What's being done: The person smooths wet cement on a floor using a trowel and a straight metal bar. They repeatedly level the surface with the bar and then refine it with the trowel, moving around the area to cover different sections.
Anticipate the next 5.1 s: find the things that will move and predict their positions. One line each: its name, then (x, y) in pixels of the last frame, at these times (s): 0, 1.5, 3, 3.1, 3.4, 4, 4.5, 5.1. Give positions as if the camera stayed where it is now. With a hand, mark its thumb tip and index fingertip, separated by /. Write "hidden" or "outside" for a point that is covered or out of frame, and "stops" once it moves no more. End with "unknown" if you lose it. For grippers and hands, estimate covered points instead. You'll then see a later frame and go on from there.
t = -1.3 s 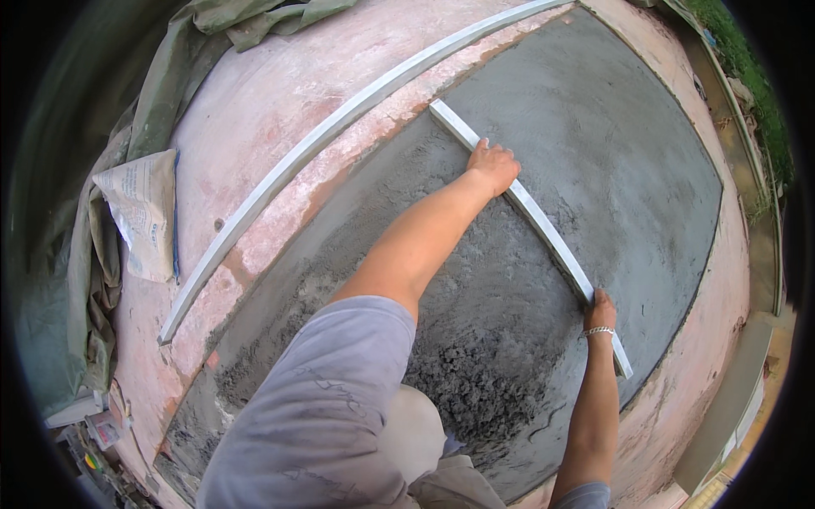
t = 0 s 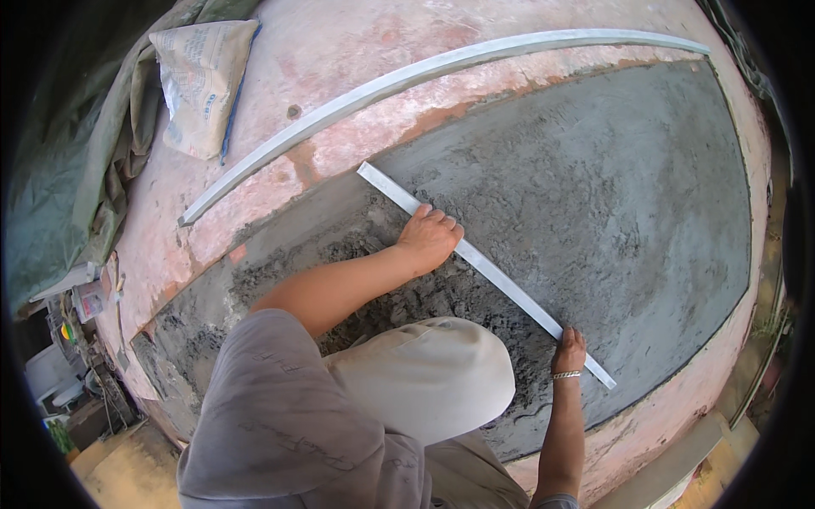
short aluminum screed bar: (489, 270) (554, 238) (424, 301) (444, 288) (514, 180) (514, 103) (551, 95) (587, 177)
left hand: (443, 240)/(448, 236) (532, 205)/(533, 204) (326, 282)/(333, 267) (335, 280)/(343, 261) (437, 201)/(438, 177) (465, 134)/(456, 110) (526, 116)/(519, 97) (552, 189)/(556, 171)
right hand: (565, 340)/(566, 326) (594, 334)/(603, 322) (501, 316)/(498, 304) (519, 303)/(515, 293) (602, 276)/(618, 253) (511, 460)/(521, 457) (468, 446)/(475, 443) (460, 449)/(466, 446)

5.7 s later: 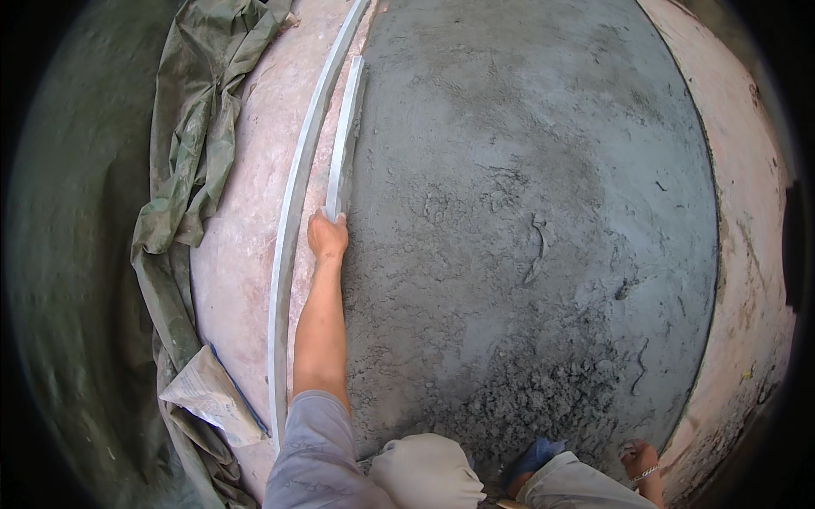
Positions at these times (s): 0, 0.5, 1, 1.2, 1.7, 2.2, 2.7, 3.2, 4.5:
short aluminum screed bar: (335, 191) (346, 186) (407, 184) (455, 192) (513, 257) (434, 136) (568, 163) (589, 234) (587, 274)
left hand: (343, 215)/(326, 211) (354, 203)/(337, 200) (409, 209)/(393, 198) (446, 225)/(433, 208) (497, 278)/(493, 255) (435, 160)/(419, 150) (563, 179)/(558, 158) (561, 253)/(566, 232) (549, 294)/(560, 273)
right hand: (624, 458)/(629, 447) (622, 465)/(625, 455) (623, 462)/(627, 454) (621, 463)/(626, 454) (619, 461)/(625, 453) (607, 476)/(613, 470) (595, 487)/(602, 480) (587, 489)/(595, 482) (585, 481)/(592, 473)

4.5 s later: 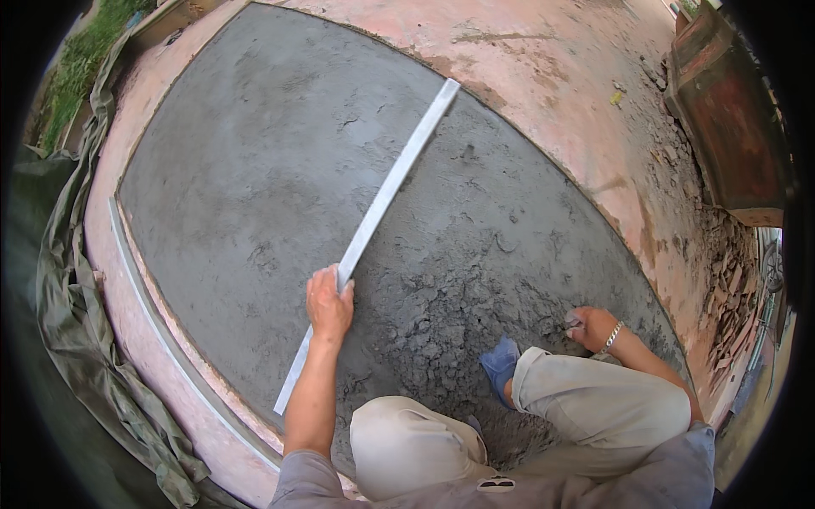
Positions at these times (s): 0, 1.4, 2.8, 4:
short aluminum screed bar: (358, 244) (302, 208) (316, 162) (416, 262)
left hand: (350, 287)/(338, 269) (302, 239)/(288, 224) (325, 174)/(314, 158) (415, 275)/(420, 251)
right hand: (570, 336)/(571, 323) (609, 372)/(619, 351) (617, 379)/(629, 364) (618, 357)/(625, 342)

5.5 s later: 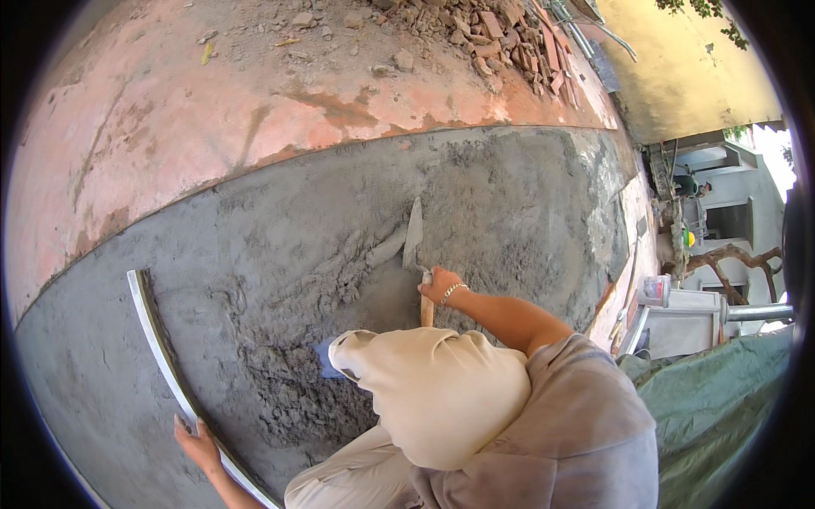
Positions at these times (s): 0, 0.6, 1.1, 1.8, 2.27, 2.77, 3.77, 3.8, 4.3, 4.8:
short aluminum screed bar: (182, 401) (214, 435) stops
pointed trowel with wooden handle: (416, 258) (481, 254) (569, 277) (599, 217) (541, 183) (495, 166) (388, 340) (376, 354) (365, 407) (528, 349)
left hand: (196, 424)/(175, 416) outside outside (573, 484)/(566, 480) (618, 421)/(608, 419) (644, 378)/(632, 384) (589, 289)/(571, 297) (583, 282)/(565, 290) (558, 258)/(534, 267) (557, 252)/(532, 263)
right hand: (422, 288)/(437, 275) (491, 254)/(504, 252) (566, 264)/(579, 265) (605, 210)/(605, 198) (549, 174)/(557, 162) (515, 146)/(519, 134) (424, 330)/(392, 319) (409, 345)/(377, 335) (388, 401)/(371, 404) (524, 338)/(514, 344)

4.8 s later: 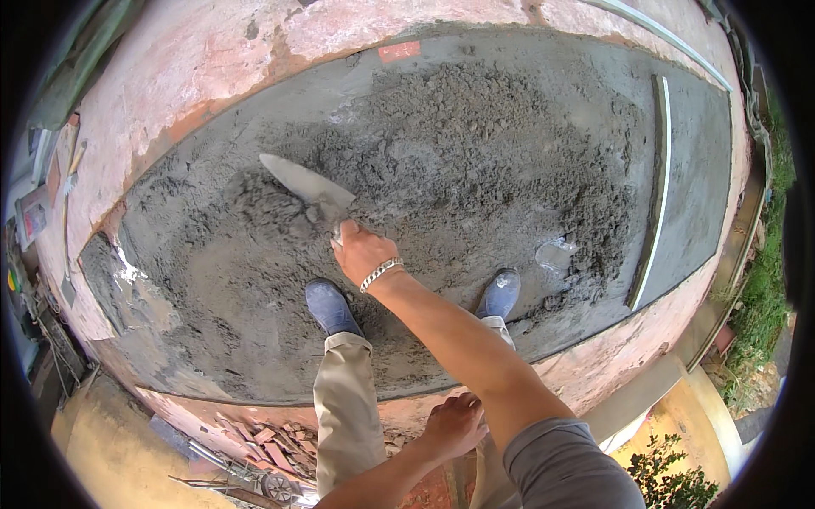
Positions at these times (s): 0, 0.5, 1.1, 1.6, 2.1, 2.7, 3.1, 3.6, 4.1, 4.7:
pointed trowel with wooden handle: (326, 197) (482, 140) (528, 198) (358, 237) (635, 248) (451, 212) (611, 187) (536, 141) (423, 160) (344, 187)
left hand: (486, 427)/(483, 400) (494, 436)/(492, 407) (492, 442)/(492, 414) (480, 454)/(481, 428) (448, 423)/(443, 395) (456, 421)/(449, 396) (463, 420)/(455, 393) (462, 418)/(457, 391) (474, 422)/(471, 393) (476, 432)/(479, 413)
right hand: (353, 232)/(369, 221) (465, 164)/(482, 164) (494, 218)/(511, 224) (386, 266)/(403, 259) (614, 251)/(621, 260) (454, 246)/(470, 242) (583, 198)/(593, 205) (508, 174)/(523, 178) (424, 205)/(441, 199) (345, 234)/(362, 226)

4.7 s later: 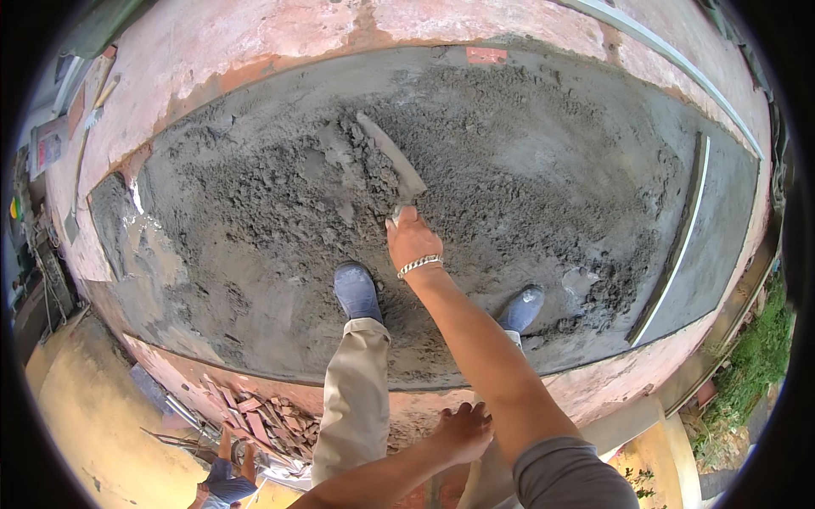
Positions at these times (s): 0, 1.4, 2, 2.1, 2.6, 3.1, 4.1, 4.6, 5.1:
pointed trowel with wooden handle: (401, 176) (538, 269) (625, 308) (613, 307) (602, 274) (594, 260) (602, 335) (608, 328) (618, 317)
left hand: (484, 437)/(489, 420) (469, 425)/(466, 400) (461, 426)/(458, 402) (463, 427)/(459, 403) (456, 421)/(453, 394) (452, 427)/(446, 401) (502, 444)/(510, 414) unknown
right hand: (393, 223)/(412, 218) (528, 299)/(536, 299) (605, 314)/(606, 323) (591, 310)/(592, 319) (582, 293)/(585, 300) (575, 278)/(580, 284) (587, 361)/(600, 356) (553, 351)/(566, 335) (613, 358)/(625, 352)

